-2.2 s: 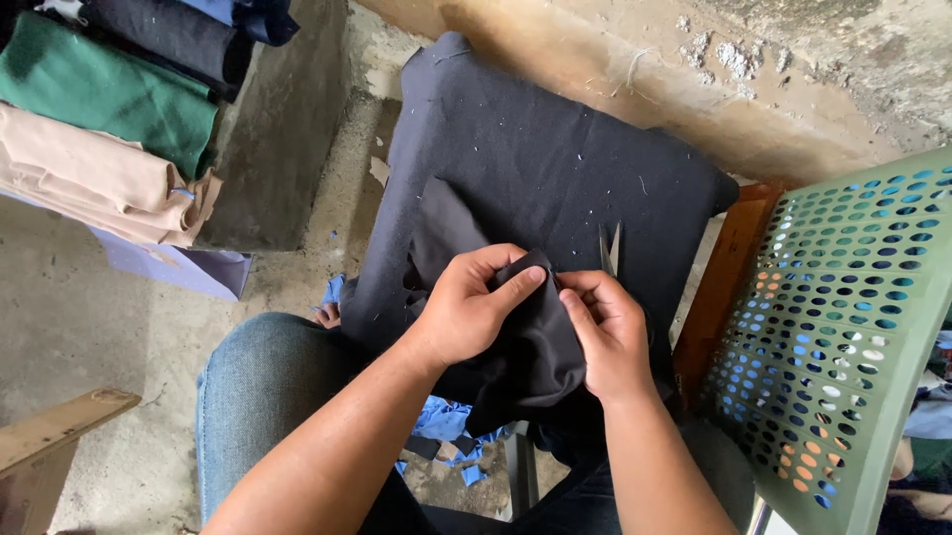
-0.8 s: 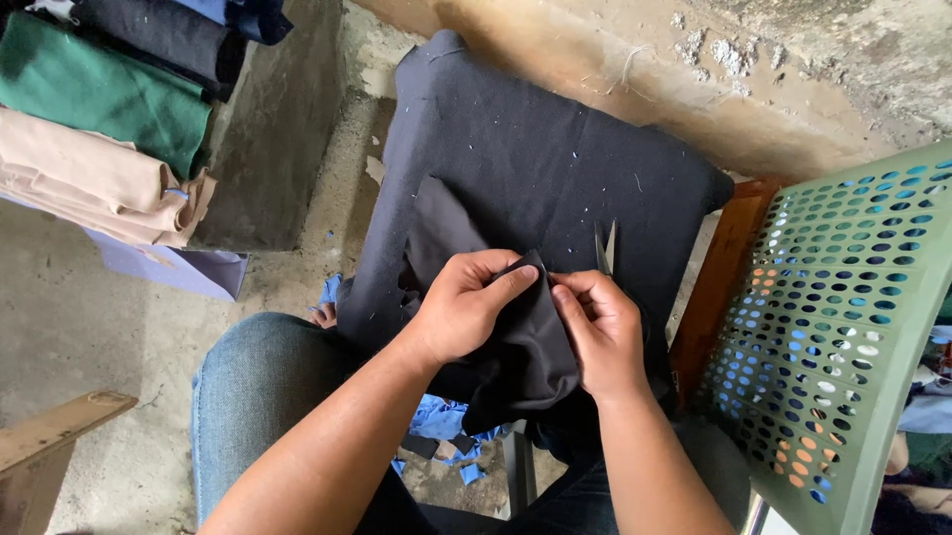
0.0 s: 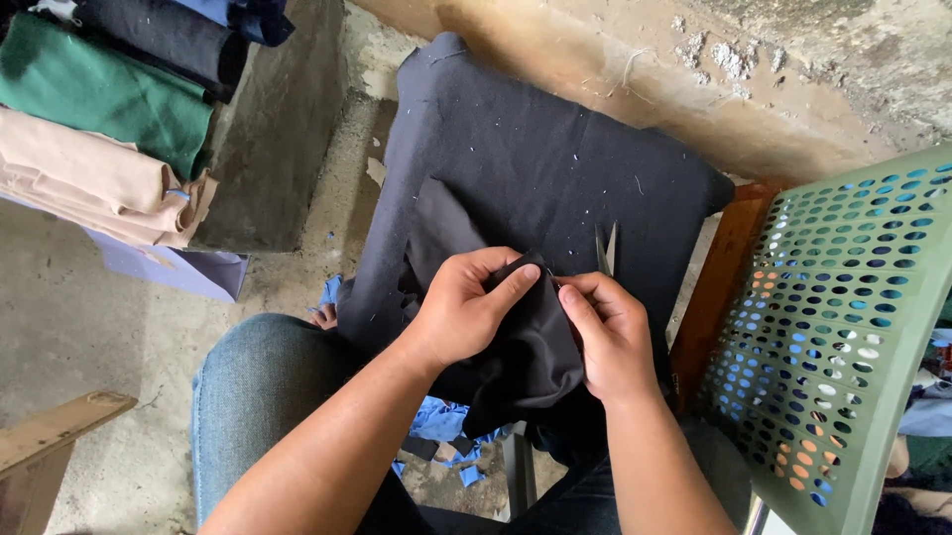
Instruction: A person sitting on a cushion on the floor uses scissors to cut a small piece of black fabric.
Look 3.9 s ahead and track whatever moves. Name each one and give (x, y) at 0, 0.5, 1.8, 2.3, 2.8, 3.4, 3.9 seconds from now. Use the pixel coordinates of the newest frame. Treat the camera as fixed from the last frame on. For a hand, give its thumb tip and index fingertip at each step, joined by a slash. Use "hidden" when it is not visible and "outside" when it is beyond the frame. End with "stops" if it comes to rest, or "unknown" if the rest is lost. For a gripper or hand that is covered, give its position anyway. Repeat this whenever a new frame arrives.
left hand: (533, 265)/(533, 290) (533, 267)/(536, 289) (536, 271)/(537, 297) (539, 273)/(537, 302) (537, 273)/(535, 302) (539, 275)/(536, 303) (544, 278)/(536, 311)

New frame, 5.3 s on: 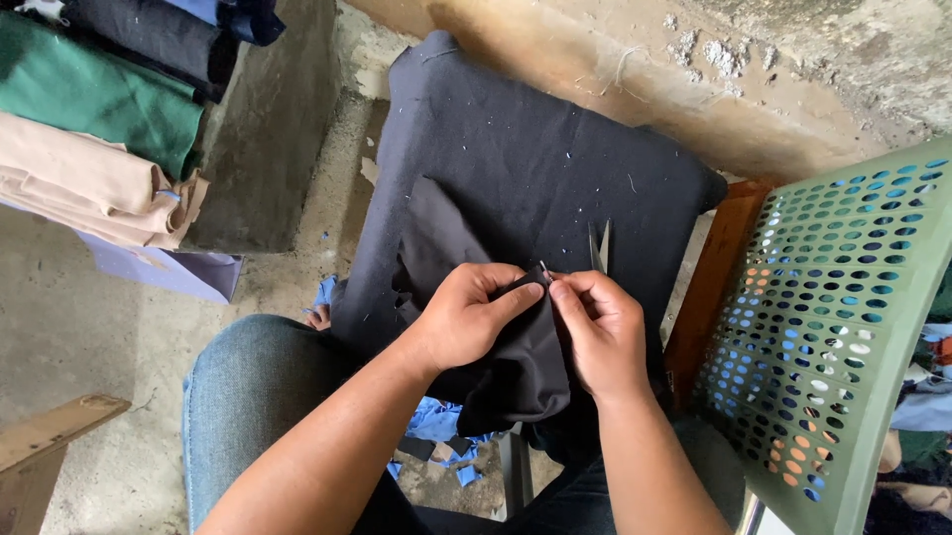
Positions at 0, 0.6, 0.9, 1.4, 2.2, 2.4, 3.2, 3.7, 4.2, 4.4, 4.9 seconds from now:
black fabric piece: (518, 345) (503, 310) (500, 302) (485, 287) (477, 284) (489, 286) (540, 310) (553, 318) (534, 314) (530, 320) (516, 314)
small metal thread snips: (549, 275) (579, 299) (596, 292) (580, 302) (622, 308) (641, 310) (693, 290) (682, 291) (666, 319) (655, 339) (592, 306)
left hand: (535, 285)/(531, 313) (495, 238)/(499, 260) (478, 229)/(487, 249) (441, 196)/(455, 203) (342, 181)/(361, 196) (360, 181)/(380, 202) (406, 189)/(428, 214) (469, 227)/(477, 245) (506, 274)/(488, 250) (514, 280)/(517, 271) (514, 269)/(510, 282)
right hand: (553, 280)/(547, 287) (535, 319)/(546, 310) (557, 301)/(564, 290) (556, 323)/(559, 319) (580, 341)/(587, 316) (606, 328)/(611, 315) (655, 290)/(650, 285) (655, 301)/(644, 305) (634, 339)/(628, 339) (639, 367)/(596, 344) (549, 324)/(553, 308)

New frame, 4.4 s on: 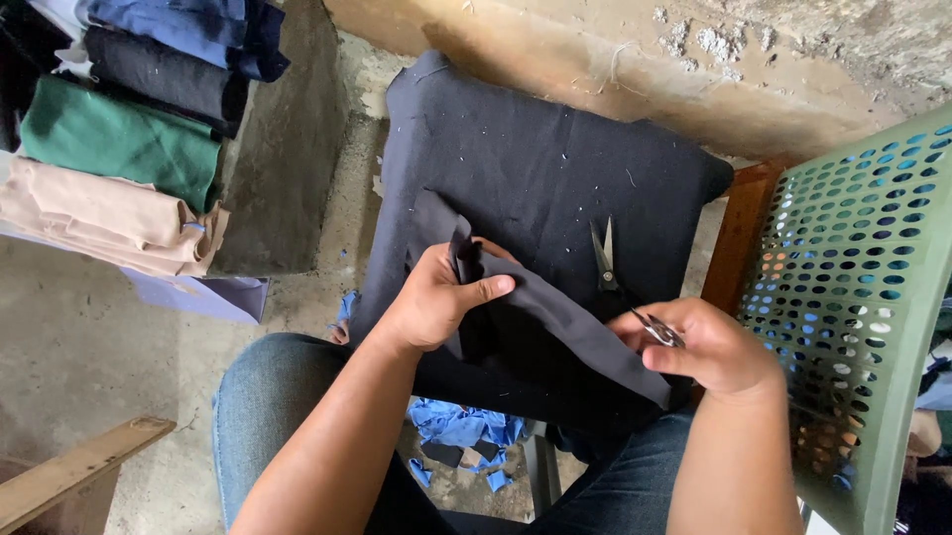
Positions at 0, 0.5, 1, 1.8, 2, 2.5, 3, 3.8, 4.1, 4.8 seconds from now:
black fabric piece: (533, 320) (520, 315) (521, 322) (515, 323) stops
small metal thread snips: (659, 330) (595, 302) (555, 289) (560, 306) stops
left hand: (513, 281)/(516, 273) (514, 270)/(512, 284) (527, 294)/(513, 285) (528, 291)/(520, 294) (527, 292)/(524, 291) (526, 292)/(525, 291) (527, 290)/(521, 293) (524, 286)/(525, 288) (526, 291)/(526, 290) (528, 289)/(525, 282)
right hand: (643, 358)/(603, 339) (554, 323)/(556, 306) (559, 299)/(534, 290) (552, 319)/(539, 291) (551, 318)/(542, 289) (548, 319)/(537, 289) (548, 318)/(539, 288) (548, 319)/(539, 287) (548, 318)/(538, 286) (550, 314)/(538, 295)

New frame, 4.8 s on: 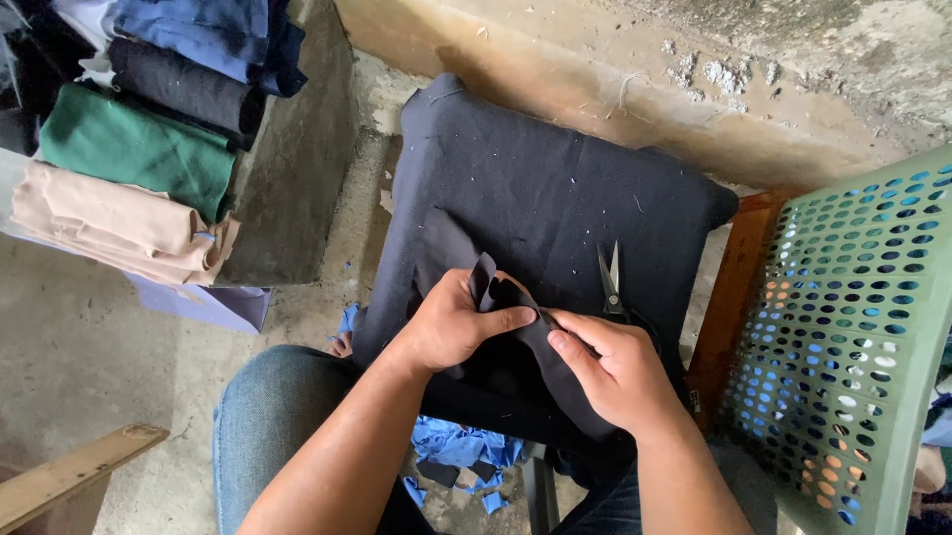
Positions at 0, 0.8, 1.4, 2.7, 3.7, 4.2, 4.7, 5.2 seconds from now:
left hand: (536, 312)/(533, 304) (539, 312)/(527, 312) (532, 307)/(516, 319) (533, 309)/(521, 318) (534, 315)/(519, 325) (536, 316)/(518, 327) (533, 315)/(521, 325) (539, 328)/(527, 337)

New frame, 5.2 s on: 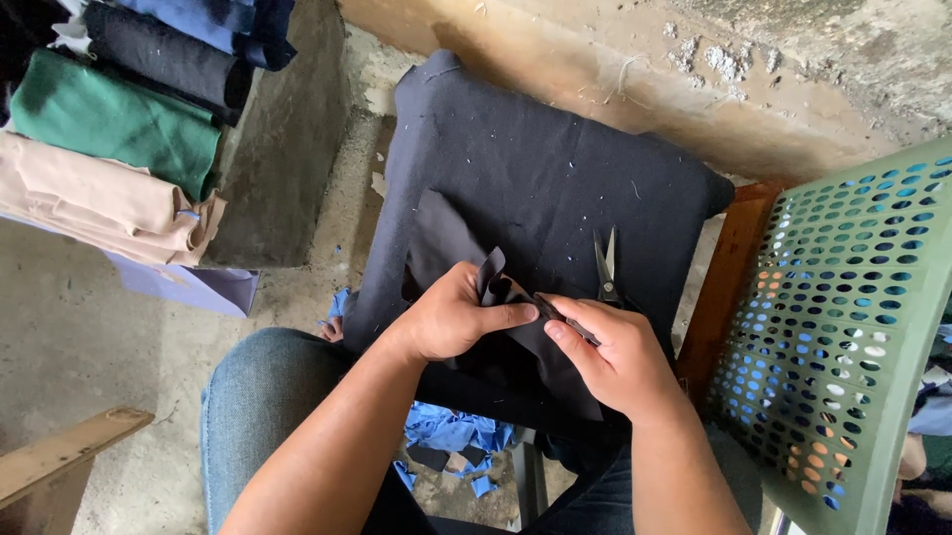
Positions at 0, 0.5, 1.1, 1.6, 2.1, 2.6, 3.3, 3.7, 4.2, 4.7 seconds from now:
small metal thread snips: (568, 321) (568, 323) (568, 322) (567, 319) (567, 322) (566, 323) (565, 324) (566, 325) (567, 326) (627, 254)
left hand: (535, 314)/(522, 322) (532, 315)/(523, 319) (529, 315)/(522, 318) (540, 305)/(533, 306) (541, 311)/(535, 310) (543, 315)/(538, 314) (541, 319)/(532, 319) (546, 321)/(536, 319) (543, 320)/(531, 322) (526, 280)/(524, 279)
right hand: (549, 325)/(543, 303) (548, 324)/(542, 300) (549, 322)/(540, 297) (552, 323)/(543, 296) (546, 326)/(540, 297) (544, 323)/(539, 297) (542, 323)/(536, 296) (544, 323)/(537, 296) (545, 320)/(535, 297) (626, 267)/(639, 229)

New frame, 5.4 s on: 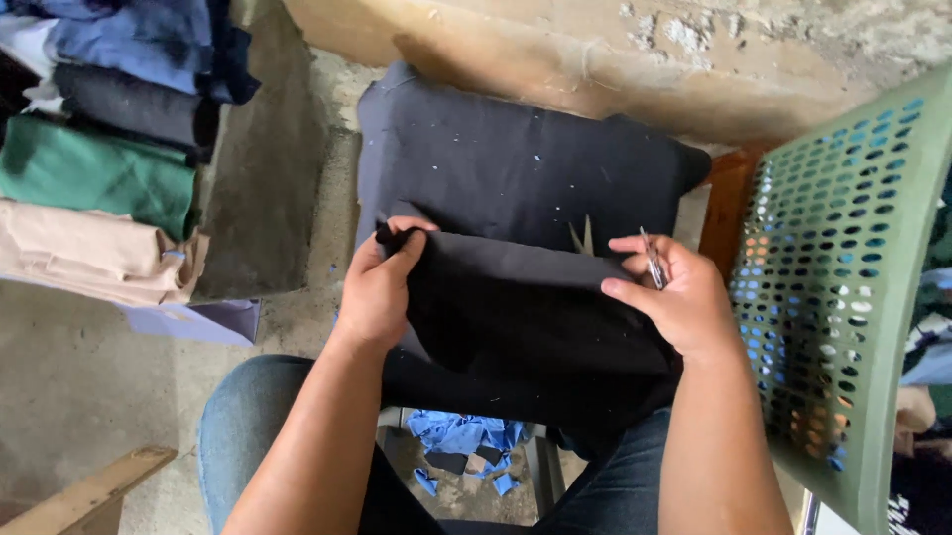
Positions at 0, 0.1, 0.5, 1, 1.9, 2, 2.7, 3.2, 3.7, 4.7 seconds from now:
black fabric piece: (518, 300) (520, 299) (529, 295) (447, 281) (486, 310) (481, 310) (454, 290) (445, 290) stops
small metal thread snips: (653, 260) (665, 257) (695, 254) (604, 293) (571, 291) (543, 281) (534, 287) stops
left hand: (417, 233)/(431, 229) (414, 233)/(427, 230) (415, 236)/(411, 223) (549, 327)/(540, 297) (505, 278)/(503, 286) (510, 277)/(508, 283) (516, 282)/(510, 287) (510, 284)/(506, 290) (512, 278)/(514, 285) (506, 278)/(509, 284)
right hand: (605, 290)/(617, 241) (614, 279)/(635, 229) (630, 263)/(661, 218) (550, 315)/(567, 257) (566, 285)/(536, 282) (548, 291)/(525, 297) (541, 291)/(522, 306) (538, 292)/(518, 305) (539, 294)/(524, 308) (538, 294)/(525, 310)

